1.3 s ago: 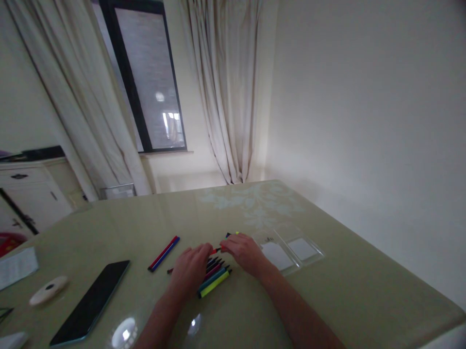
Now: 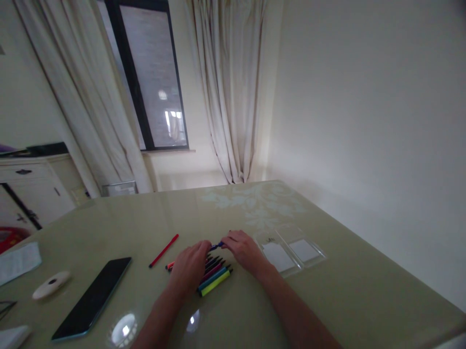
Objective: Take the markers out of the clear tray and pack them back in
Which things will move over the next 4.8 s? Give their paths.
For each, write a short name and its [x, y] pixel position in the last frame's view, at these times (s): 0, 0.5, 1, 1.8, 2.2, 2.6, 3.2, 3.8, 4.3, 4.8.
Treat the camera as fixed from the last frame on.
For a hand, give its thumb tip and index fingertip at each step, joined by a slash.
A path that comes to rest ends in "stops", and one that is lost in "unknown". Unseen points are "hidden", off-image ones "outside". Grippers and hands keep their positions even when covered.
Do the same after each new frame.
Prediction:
red marker: [164, 251] [164, 251] [171, 243] [192, 244] [177, 248] [167, 256] [167, 256] [167, 256] [171, 244] [171, 247]
blue marker: [210, 249] [184, 252] [176, 254] stops
bright green marker: [191, 265] [191, 265] [191, 265] [191, 265] [191, 265] [191, 265] [179, 267] [181, 261] [183, 257] [183, 257]
bunch of colored markers: [213, 274] [213, 274] [213, 274] [213, 274] [213, 274] [214, 270] [203, 257] [203, 255] [199, 259] [199, 259]
clear plastic tray: [291, 253] [291, 253] [291, 253] [291, 253] [291, 253] [291, 253] [287, 253] [270, 246] stops
blue marker cap: [221, 244] [239, 244] [235, 255] stops
red marker cap: [175, 238] [175, 238] [178, 235] [232, 232] [225, 244] [224, 246] [224, 246] [224, 246] [224, 245] [223, 249]
left hand: [201, 253]/[207, 250] [180, 244]/[180, 249] [167, 244]/[167, 248] [197, 241]/[198, 246] [179, 245]/[177, 252] [229, 277]/[225, 260] [214, 259]/[211, 259] [211, 256]/[208, 256] [174, 239]/[174, 240] [171, 246]/[172, 249]
right hand: [226, 244]/[223, 243] [240, 246]/[238, 245] [242, 234]/[242, 238] [234, 236]/[229, 236] [226, 245]/[224, 248] [232, 238]/[231, 239] [269, 231]/[270, 231] [258, 230]/[257, 226] [227, 243]/[226, 244] [223, 249]/[224, 250]

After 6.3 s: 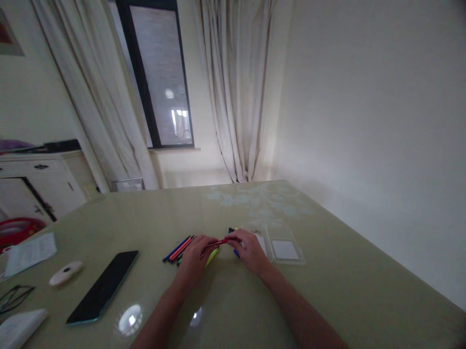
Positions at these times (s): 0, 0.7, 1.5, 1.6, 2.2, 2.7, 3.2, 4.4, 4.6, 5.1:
red marker: [215, 244] [227, 254] [229, 287] stops
blue marker: [176, 249] [176, 249] [183, 242] [183, 242] [182, 241] [189, 232] [191, 229] [213, 243] [215, 243] [217, 247]
blue marker cap: [237, 253] [237, 253] [234, 250] [234, 250] [233, 249] [233, 251] [234, 250] [233, 237] [233, 237] [225, 243]
red marker cap: [226, 240] [235, 248] [247, 282] stops
left hand: [216, 244]/[219, 244] [226, 257]/[226, 258] [177, 241]/[177, 240] [176, 243]/[176, 245] [177, 241]/[179, 243] [185, 233]/[188, 232] [188, 232]/[190, 229] [213, 242]/[216, 242] [213, 243]/[216, 243] [215, 244]/[218, 248]
right hand: [228, 240]/[224, 240] [234, 236]/[231, 239] [232, 252]/[232, 253] [232, 252]/[232, 253] [232, 254]/[231, 254] [233, 254]/[232, 254] [233, 254]/[230, 254] [231, 239]/[228, 237] [229, 240]/[228, 239] [226, 242]/[226, 242]

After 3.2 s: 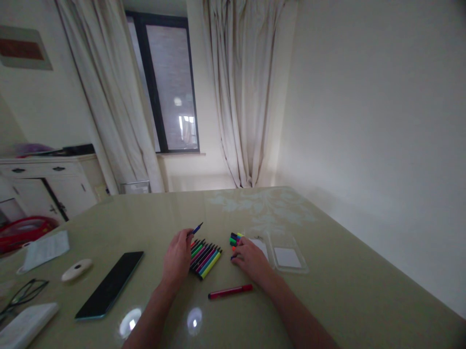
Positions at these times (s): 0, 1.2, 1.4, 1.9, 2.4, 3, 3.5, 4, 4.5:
blue marker: [194, 232] [214, 245] [216, 245] [218, 250] stops
blue marker cap: [235, 255] [235, 242] [234, 242] [226, 248] stops
left hand: [191, 235]/[193, 232] [214, 246]/[217, 246] [215, 247]/[218, 247] [217, 248]/[220, 252] stops
right hand: [234, 260]/[232, 259] [232, 244]/[230, 242] [231, 245]/[229, 243] [228, 246]/[228, 246] [227, 244]/[228, 252] [227, 245]/[226, 250] [227, 248]/[224, 245] stops

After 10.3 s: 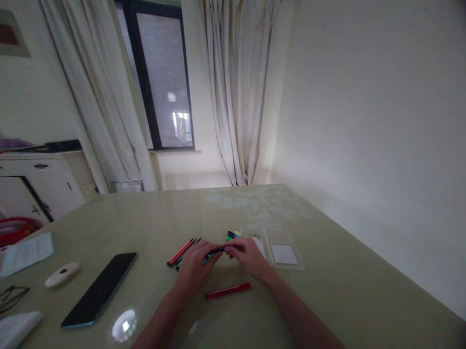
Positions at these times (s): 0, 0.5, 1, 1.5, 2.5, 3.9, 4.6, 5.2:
blue marker: [216, 250] [216, 251] [216, 250] [216, 249] [216, 250] [211, 250] [220, 284] [220, 284]
orange marker: [180, 252] [180, 252] [180, 252] [180, 252] [180, 252] [180, 252] [187, 245] [214, 243]
orange marker cap: hidden hidden hidden hidden hidden [233, 248] [230, 249] [229, 237]
blue marker cap: [224, 248] [223, 249] [224, 247] [223, 247] [223, 248] [221, 245] [236, 276] [236, 276]
left hand: [220, 252]/[222, 248] [220, 251]/[222, 248] [220, 252]/[222, 249] [220, 252]/[223, 248] [220, 252]/[223, 248] [216, 250]/[216, 251] [180, 246]/[179, 250] [212, 244]/[214, 244]
right hand: [225, 248]/[221, 249] [225, 248]/[221, 249] [224, 248]/[221, 249] [224, 247]/[221, 249] [225, 249]/[221, 250] [243, 228]/[239, 234] [231, 249]/[232, 250] [230, 236]/[228, 236]

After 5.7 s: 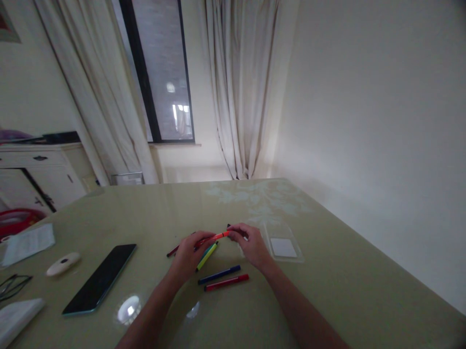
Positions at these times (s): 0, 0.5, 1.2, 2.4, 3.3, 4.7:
orange marker: [216, 238] [219, 238] [221, 270] stops
dark green marker: hidden hidden hidden [183, 236] [216, 237] [218, 266]
bright green marker: [184, 248] [184, 248] [184, 248] [184, 248] hidden [203, 234]
orange marker cap: [226, 234] [231, 234] [236, 263] stops
dark green marker cap: [229, 235] [229, 235] [229, 235] [226, 241] [227, 233] [234, 258]
left hand: [214, 239]/[217, 238] [213, 234]/[218, 236] [205, 251]/[204, 251] [178, 241]/[180, 242] [208, 240]/[211, 240] [197, 236]/[200, 236]
right hand: [229, 232]/[226, 230] [234, 231]/[232, 230] [234, 237]/[232, 238] [230, 241]/[229, 243] [231, 232]/[228, 232] [228, 234]/[226, 232]

